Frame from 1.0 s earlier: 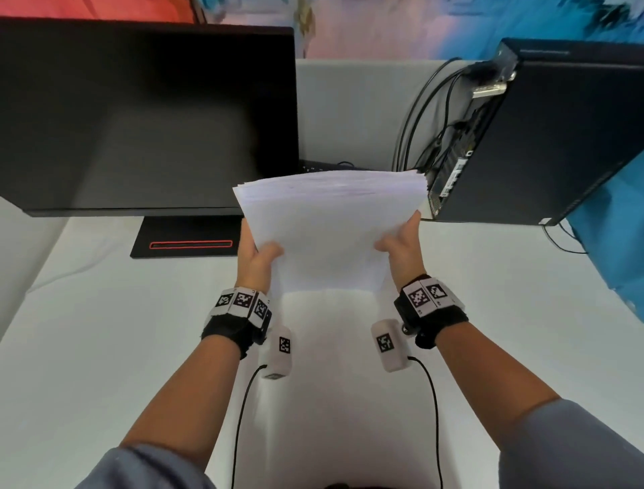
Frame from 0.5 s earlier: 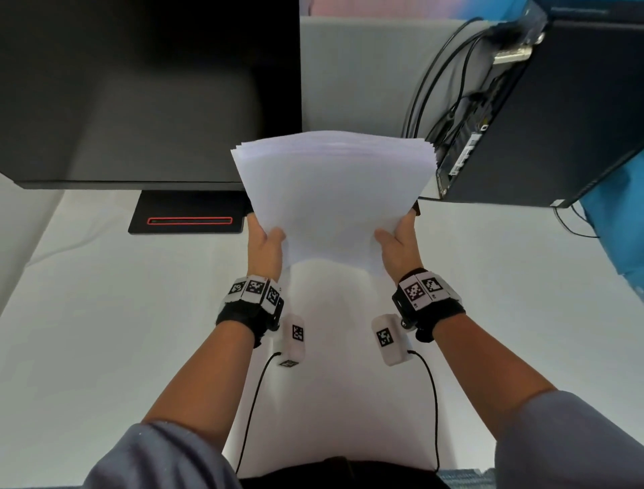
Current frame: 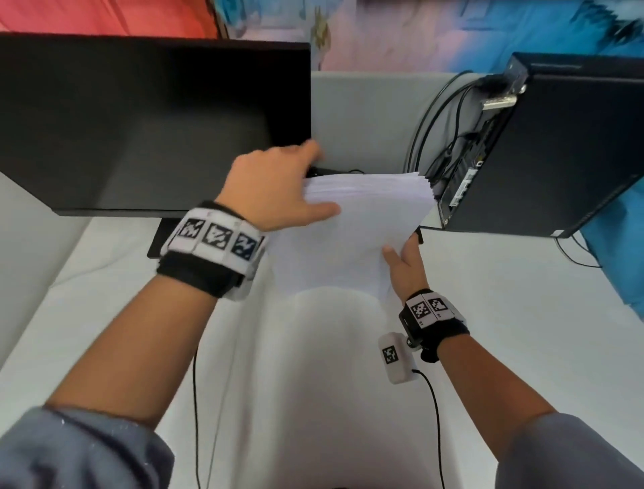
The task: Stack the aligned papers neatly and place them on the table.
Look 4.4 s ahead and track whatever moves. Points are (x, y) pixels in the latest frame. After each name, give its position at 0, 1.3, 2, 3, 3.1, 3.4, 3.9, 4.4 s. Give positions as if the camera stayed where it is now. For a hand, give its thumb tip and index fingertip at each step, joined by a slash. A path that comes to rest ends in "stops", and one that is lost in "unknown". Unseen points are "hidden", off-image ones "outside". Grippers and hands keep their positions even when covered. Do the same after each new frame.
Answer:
stack of white paper: (342, 236) (342, 251) (345, 251) (341, 252) (341, 254) (346, 255) (347, 254) (344, 247)
left hand: (332, 198)/(318, 144) (276, 265)/(268, 246) (278, 206)/(270, 215) (282, 212)/(278, 225) (281, 212)/(271, 218) (342, 233)/(320, 200) (349, 220)/(361, 201) (343, 209)/(358, 196)
right hand: (387, 247)/(397, 227) (409, 254)/(413, 235) (416, 199)/(437, 210) (411, 204)/(421, 212) (410, 203)/(419, 213) (416, 204)/(428, 211) (415, 201)/(420, 217) (415, 217)/(433, 211)

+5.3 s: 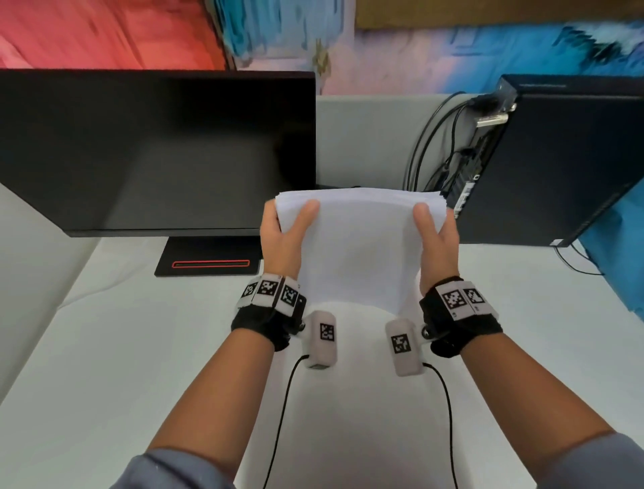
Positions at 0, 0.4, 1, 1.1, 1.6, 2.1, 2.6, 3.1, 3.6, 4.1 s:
stack of white paper: (360, 248) (359, 246) (358, 243) (357, 242) (357, 238) (365, 240) (363, 300) (352, 303) stops
left hand: (316, 204)/(302, 201) (302, 185)/(302, 206) (301, 256)/(297, 240) (298, 263)/(299, 246) (303, 271)/(302, 246) (306, 264)/(309, 255) (313, 301)/(314, 307) (304, 306)/(303, 309) (295, 297)/(301, 300) (331, 363)/(297, 309)
right hand: (414, 205)/(417, 202) (421, 183)/(417, 202) (405, 274)/(414, 242) (402, 273)/(410, 251) (398, 269)/(414, 243) (417, 265)/(423, 249) (412, 296)/(419, 296) (397, 299)/(408, 287) (397, 287)/(399, 276) (387, 353)/(412, 299)

